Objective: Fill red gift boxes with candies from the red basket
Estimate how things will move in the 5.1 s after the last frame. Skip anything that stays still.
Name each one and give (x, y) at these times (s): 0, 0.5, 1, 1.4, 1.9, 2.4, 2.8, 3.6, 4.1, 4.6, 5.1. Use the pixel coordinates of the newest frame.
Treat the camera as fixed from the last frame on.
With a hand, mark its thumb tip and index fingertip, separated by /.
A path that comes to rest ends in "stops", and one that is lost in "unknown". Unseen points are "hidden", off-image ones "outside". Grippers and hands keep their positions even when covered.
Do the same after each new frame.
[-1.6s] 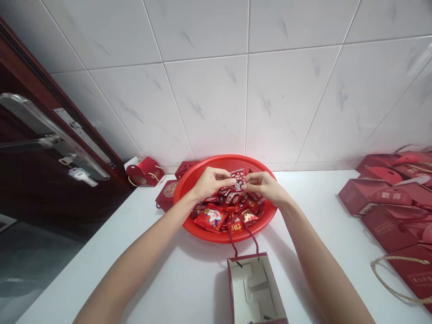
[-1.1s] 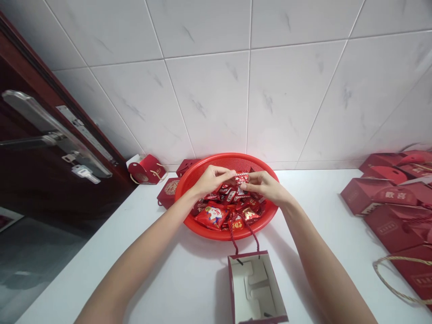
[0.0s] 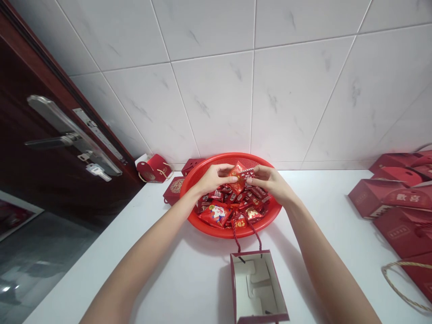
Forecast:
bunch of red and orange candy packets: (242, 177) (246, 186) (248, 191) (245, 187) (251, 173) (254, 173) (256, 171) (257, 171) (258, 171) (262, 171) (262, 171)
left hand: (239, 178)/(239, 170) (218, 187)/(222, 184) (230, 177)/(229, 179) (228, 166)/(229, 167) (222, 170)/(226, 170) (219, 191)/(225, 181) (221, 191)/(220, 189) (230, 189)/(239, 181) (235, 178)/(239, 179) (239, 175)/(241, 174) (239, 173)/(240, 172)
right hand: (246, 180)/(250, 177) (245, 180)/(251, 182) (242, 180)/(250, 184) (246, 170)/(249, 183) (254, 170)/(256, 164) (256, 168)/(258, 167) (259, 166)/(261, 165) (260, 165)/(262, 165) stops

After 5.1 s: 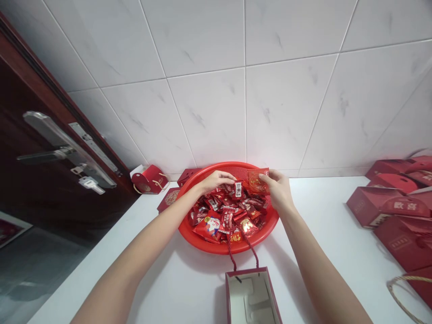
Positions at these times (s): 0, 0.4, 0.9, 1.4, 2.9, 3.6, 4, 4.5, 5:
small red candy with white label: (238, 190) (227, 187) hidden hidden hidden hidden hidden hidden hidden
left hand: (235, 183)/(236, 182) (225, 177)/(224, 182) (232, 187)/(235, 186) (237, 197)/(241, 183) (226, 187)/(233, 179) (238, 188)/(224, 186) (227, 204)/(224, 199) (220, 199)/(223, 193) (199, 218)/(208, 207)
right hand: (258, 174)/(259, 173) (258, 174)/(258, 173) (256, 175)/(255, 174) (255, 176)/(253, 175) (247, 180)/(245, 178) (231, 211)/(230, 208) (260, 178)/(257, 179) (232, 217)/(228, 210) (240, 217)/(233, 203)

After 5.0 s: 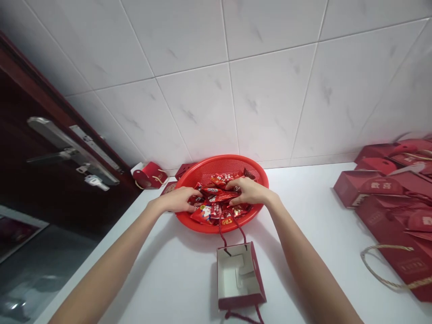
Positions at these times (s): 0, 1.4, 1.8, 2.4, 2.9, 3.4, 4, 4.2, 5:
left hand: (194, 208)/(203, 198) (217, 177)/(204, 186) (218, 187)/(216, 192) (212, 183)/(214, 180) (229, 172)/(226, 171) (198, 193)/(205, 192) (195, 202)/(207, 193) (200, 191)/(210, 182) (209, 183)/(216, 175)
right hand: (230, 204)/(224, 192) (229, 172)/(232, 173) (227, 171)/(230, 172) (230, 165)/(233, 168) (223, 166)/(229, 168) (225, 167)/(228, 168) stops

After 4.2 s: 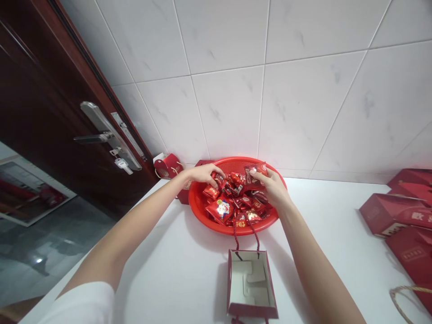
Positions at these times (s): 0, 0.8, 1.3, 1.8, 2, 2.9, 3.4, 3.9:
bunch of red and orange candy packets: (255, 174) (254, 175) (254, 175) (253, 175) (253, 173) (262, 168) stops
red jujube packet with black character: hidden (223, 183) (227, 184) (230, 173) (231, 171) (238, 173) stops
left hand: (217, 188)/(226, 181) (228, 182)/(235, 175) (231, 178)/(232, 176) (233, 164)/(230, 164) (236, 166)/(230, 160) (238, 167)/(237, 158) (240, 170)/(237, 159) (241, 171)/(238, 158)

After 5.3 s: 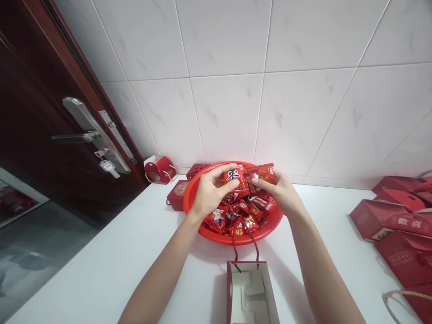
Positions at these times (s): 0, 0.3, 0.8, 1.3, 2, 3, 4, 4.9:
bunch of red and orange candy packets: (261, 176) (265, 176) (254, 191) (258, 185) (265, 177) stops
red jujube packet with black character: (234, 180) (225, 173) (226, 174) (233, 177) (237, 179) (243, 175) stops
red snack packet with cartoon figure: (216, 219) (216, 219) (216, 219) (216, 219) (216, 219) (216, 219) (219, 192) (217, 201)
left hand: (241, 180)/(238, 165) (233, 177)/(229, 162) (234, 178)/(230, 163) (240, 185)/(236, 165) (243, 190)/(240, 163) (230, 197)/(235, 175) (221, 173)/(210, 187) (247, 179)/(247, 167)
right hand: (252, 177)/(251, 174) (254, 177)/(256, 173) (243, 198)/(245, 190) (246, 189)/(248, 184) (254, 177)/(252, 173) (253, 177)/(252, 171) (257, 177)/(258, 171) (257, 177)/(254, 169)

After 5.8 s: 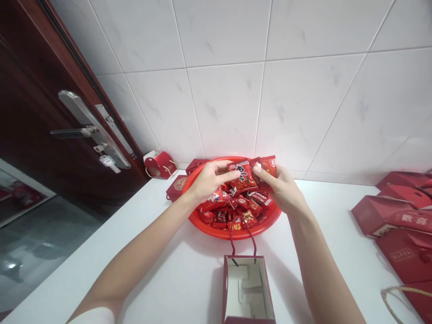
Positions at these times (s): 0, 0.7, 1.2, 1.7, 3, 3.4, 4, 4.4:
bunch of red and orange candy packets: (264, 168) (265, 170) (263, 172) (264, 171) (284, 167) (284, 166) (280, 168) (278, 169)
red jujube packet with black character: (242, 176) (250, 174) (247, 179) (245, 176) (267, 167) (267, 167) (263, 170) (261, 172)
small red candy with white label: hidden hidden hidden hidden (237, 181) (232, 183) (234, 191) hidden
left hand: (245, 173)/(247, 168) (232, 189)/(236, 185) (220, 198)/(226, 198) (244, 178)/(242, 176) (242, 191)/(234, 191) (228, 188)/(242, 181) (219, 188)/(235, 181) (220, 225)/(228, 217)
right hand: (255, 165)/(248, 166) (250, 176)/(250, 169) (246, 183)/(249, 170) (249, 175)/(248, 169) (267, 164)/(271, 163) (268, 164)/(270, 163) (265, 168)/(267, 166) (263, 169)/(266, 166)

